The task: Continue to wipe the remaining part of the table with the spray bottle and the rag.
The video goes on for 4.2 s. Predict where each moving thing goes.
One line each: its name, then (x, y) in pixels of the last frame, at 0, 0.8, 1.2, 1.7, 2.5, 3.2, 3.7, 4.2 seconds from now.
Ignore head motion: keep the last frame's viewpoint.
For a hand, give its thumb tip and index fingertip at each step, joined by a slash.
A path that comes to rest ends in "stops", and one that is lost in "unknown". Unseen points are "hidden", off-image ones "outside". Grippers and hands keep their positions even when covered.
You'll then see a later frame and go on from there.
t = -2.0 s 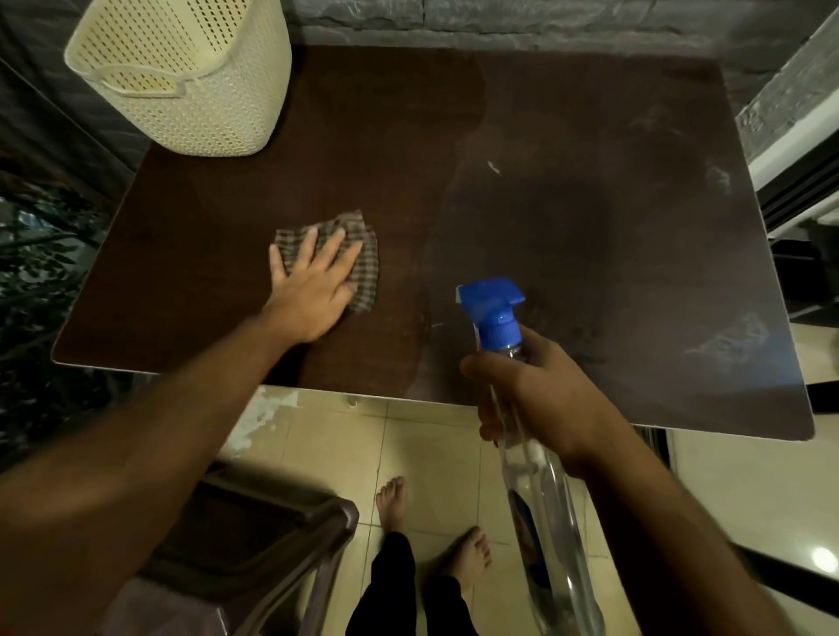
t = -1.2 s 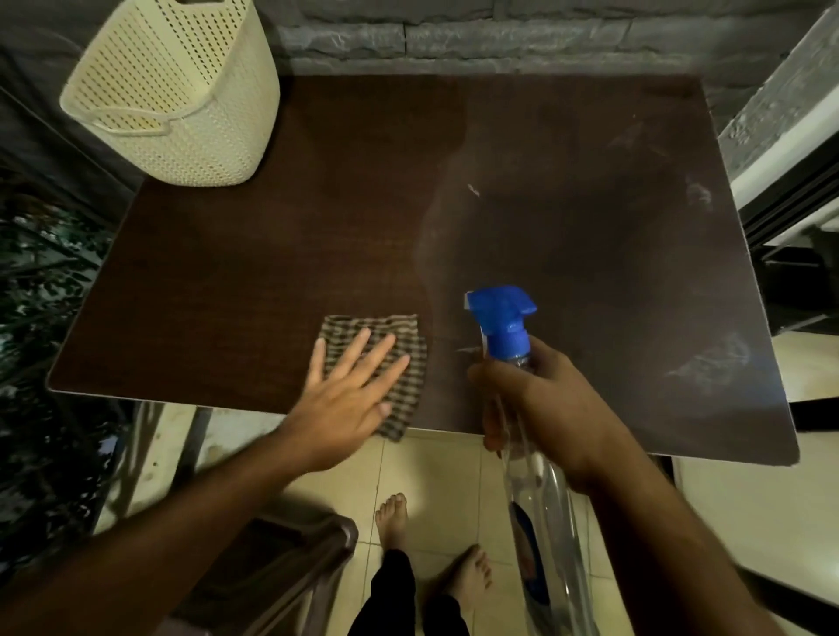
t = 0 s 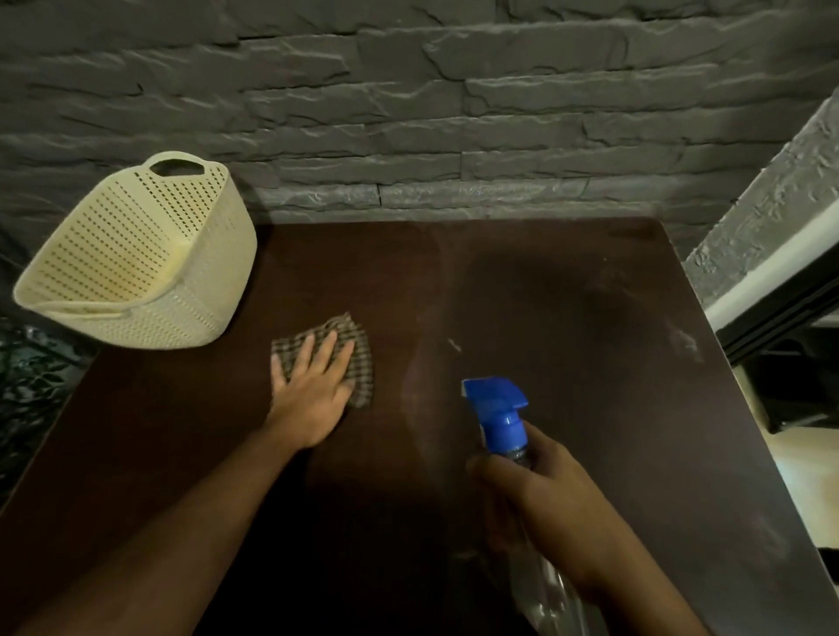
checkered rag: (324, 362) (364, 287) (343, 246) (343, 249) (384, 250) (424, 266) (430, 249) (460, 246)
clear spray bottle with blue nozzle: (532, 551) (459, 324) (492, 272) (545, 320) (556, 315) (546, 308) (560, 329) (569, 333)
left hand: (355, 364)/(351, 328) (366, 294)/(379, 268) (362, 252)/(362, 225) (364, 255)/(364, 227) (415, 249)/(409, 225) (452, 257)/(446, 236) (462, 241)/(455, 219) (490, 261)/(493, 236)
right hand: (466, 459)/(471, 451) (426, 263)/(433, 265) (459, 217)/(469, 215) (512, 258)/(519, 251) (515, 254)/(521, 246) (505, 262)/(511, 261) (520, 284)/(523, 275) (523, 285)/(530, 285)

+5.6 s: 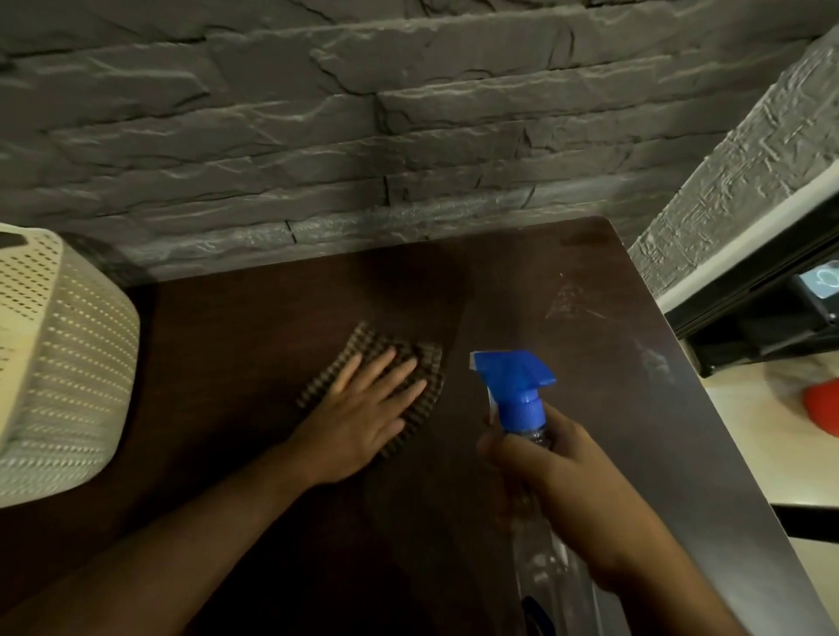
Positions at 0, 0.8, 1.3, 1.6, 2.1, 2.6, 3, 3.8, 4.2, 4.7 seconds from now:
checkered rag: (375, 387) (348, 335) (368, 439) (283, 423) (311, 436) (315, 513) outside outside outside outside
clear spray bottle with blue nozzle: (544, 531) (578, 617) outside outside outside outside outside outside outside outside
left hand: (391, 411)/(409, 368) (391, 361)/(390, 323) (408, 463)/(405, 413) (335, 412)/(325, 371) (352, 438)/(347, 393) (365, 506)/(348, 455) outside/(397, 633) outside/(391, 586) outside/(396, 600) outside
right hand: (478, 449)/(483, 430) (496, 516)/(500, 497) (550, 617)/(545, 581) outside/(541, 635) outside outside outside outside outside outside

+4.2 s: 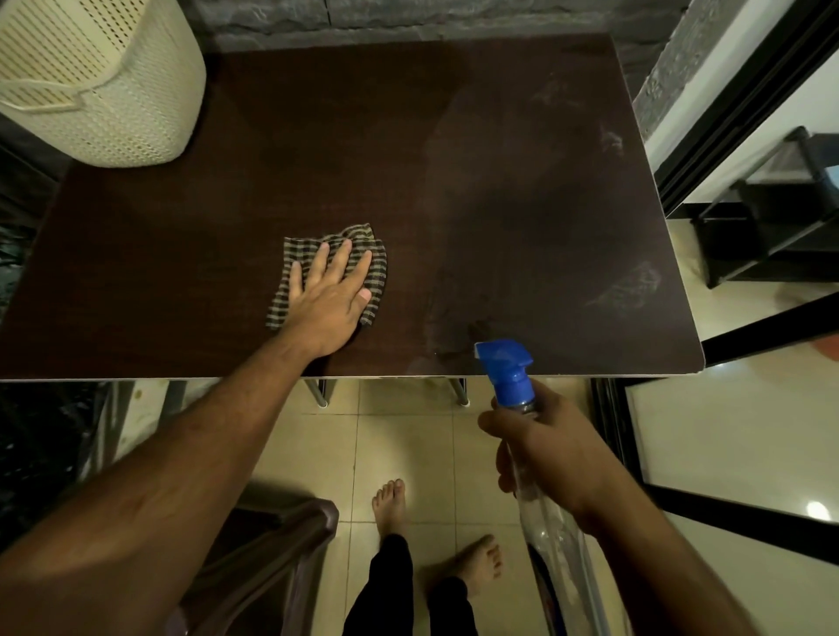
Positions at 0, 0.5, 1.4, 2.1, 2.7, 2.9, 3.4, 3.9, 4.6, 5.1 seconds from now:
checkered rag: (329, 277) (374, 346) (445, 303) (397, 255) (391, 124) (395, 161) (400, 119) (416, 93) (417, 66) (418, 64)
clear spray bottle with blue nozzle: (544, 515) (558, 478) (590, 460) (595, 368) (507, 203) (495, 168) (501, 137) (524, 86) (554, 70) (569, 79)
left hand: (366, 287)/(365, 249) (400, 379)/(418, 335) (476, 333)/(484, 292) (426, 265)/(429, 231) (416, 129)/(420, 103) (413, 182)/(429, 158) (418, 135)/(426, 116) (439, 101)/(444, 76) (444, 62)/(443, 41) (444, 59)/(444, 39)
right hand: (479, 418)/(488, 397) (498, 383)/(503, 366) (535, 362)/(536, 349) (535, 290)/(539, 281) (465, 152)/(473, 153) (460, 119)/(469, 133) (470, 87)/(479, 93) (489, 41)/(499, 39) outside/(521, 5) (531, 5)/(537, 13)

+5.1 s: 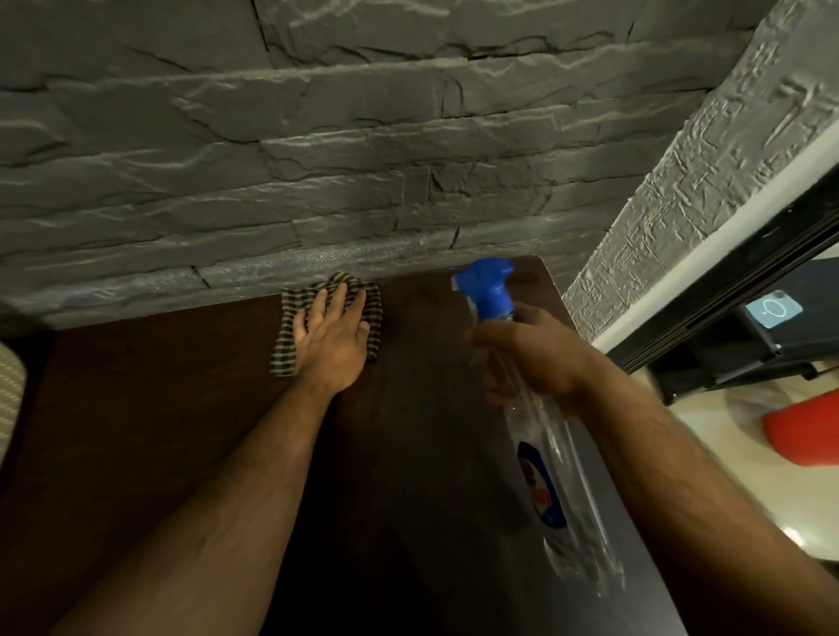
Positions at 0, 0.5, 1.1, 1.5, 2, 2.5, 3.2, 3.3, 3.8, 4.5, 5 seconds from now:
checkered rag: (329, 323) (328, 322) (328, 324) (325, 366) (379, 313) (438, 317) (452, 341) (422, 345) (396, 327) (437, 403) (390, 430)
clear spray bottle with blue nozzle: (535, 430) (568, 431) (549, 488) (593, 496) (599, 487) (592, 483) (593, 482) (591, 482) (546, 492) (569, 490) (586, 535)
left hand: (361, 317)/(357, 287) (361, 317)/(357, 286) (362, 318)/(356, 288) (361, 347)/(344, 316) (408, 299)/(395, 270) (468, 327)/(465, 293) (486, 363)/(494, 327) (448, 346)/(451, 312) (431, 328)/(431, 292) (465, 457)/(486, 422) (420, 462)/(437, 426)
right hand: (467, 336)/(471, 322) (511, 324)/(522, 315) (480, 402)/(488, 383) (529, 417)/(532, 399) (537, 419)/(536, 403) (530, 425)/(537, 402) (545, 451)/(525, 412) (543, 457)/(520, 412) (504, 491)/(483, 420) (525, 466)/(513, 409) (524, 509)/(543, 453)

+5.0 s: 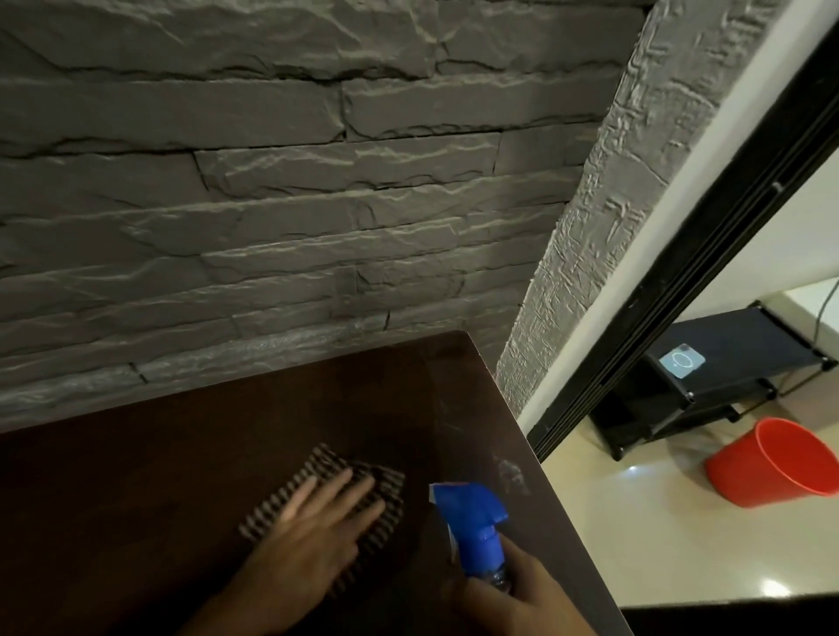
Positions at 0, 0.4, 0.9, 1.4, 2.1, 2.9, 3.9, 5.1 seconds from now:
checkered rag: (328, 513) (341, 565) outside outside outside outside outside outside
clear spray bottle with blue nozzle: (490, 590) outside outside outside outside outside outside outside
left hand: (357, 544)/(376, 503) (375, 600)/(395, 546) outside/(380, 604) outside/(368, 613) outside/(387, 597) outside outside outside
right hand: (436, 572)/(452, 514) outside/(460, 590) outside outside outside outside outside outside

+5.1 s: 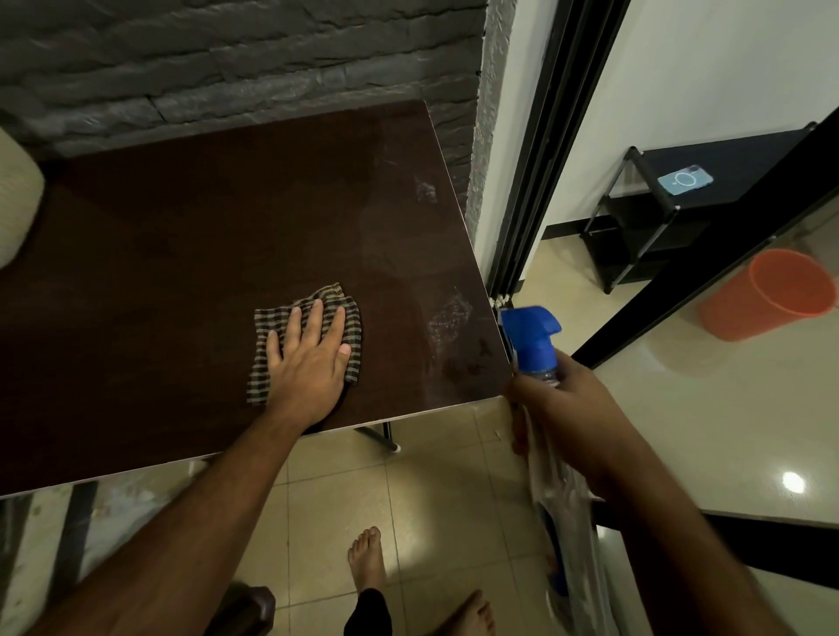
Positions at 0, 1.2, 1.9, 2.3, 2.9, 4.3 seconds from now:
checkered rag: (305, 344) (347, 342) (447, 349) (451, 318) (438, 360) (326, 203)
clear spray bottle with blue nozzle: (557, 479) (557, 505) (578, 509) (601, 505) (538, 426) (498, 245)
left hand: (343, 341)/(335, 305) (379, 333)/(378, 295) (483, 361)/(493, 317) (491, 327)/(494, 285) (478, 400)/(493, 357) (357, 201)/(349, 177)
right hand: (496, 383)/(504, 364) (499, 420)/(508, 398) (522, 421)/(529, 405) (546, 413)/(552, 401) (492, 358)/(493, 343) (456, 194)/(460, 188)

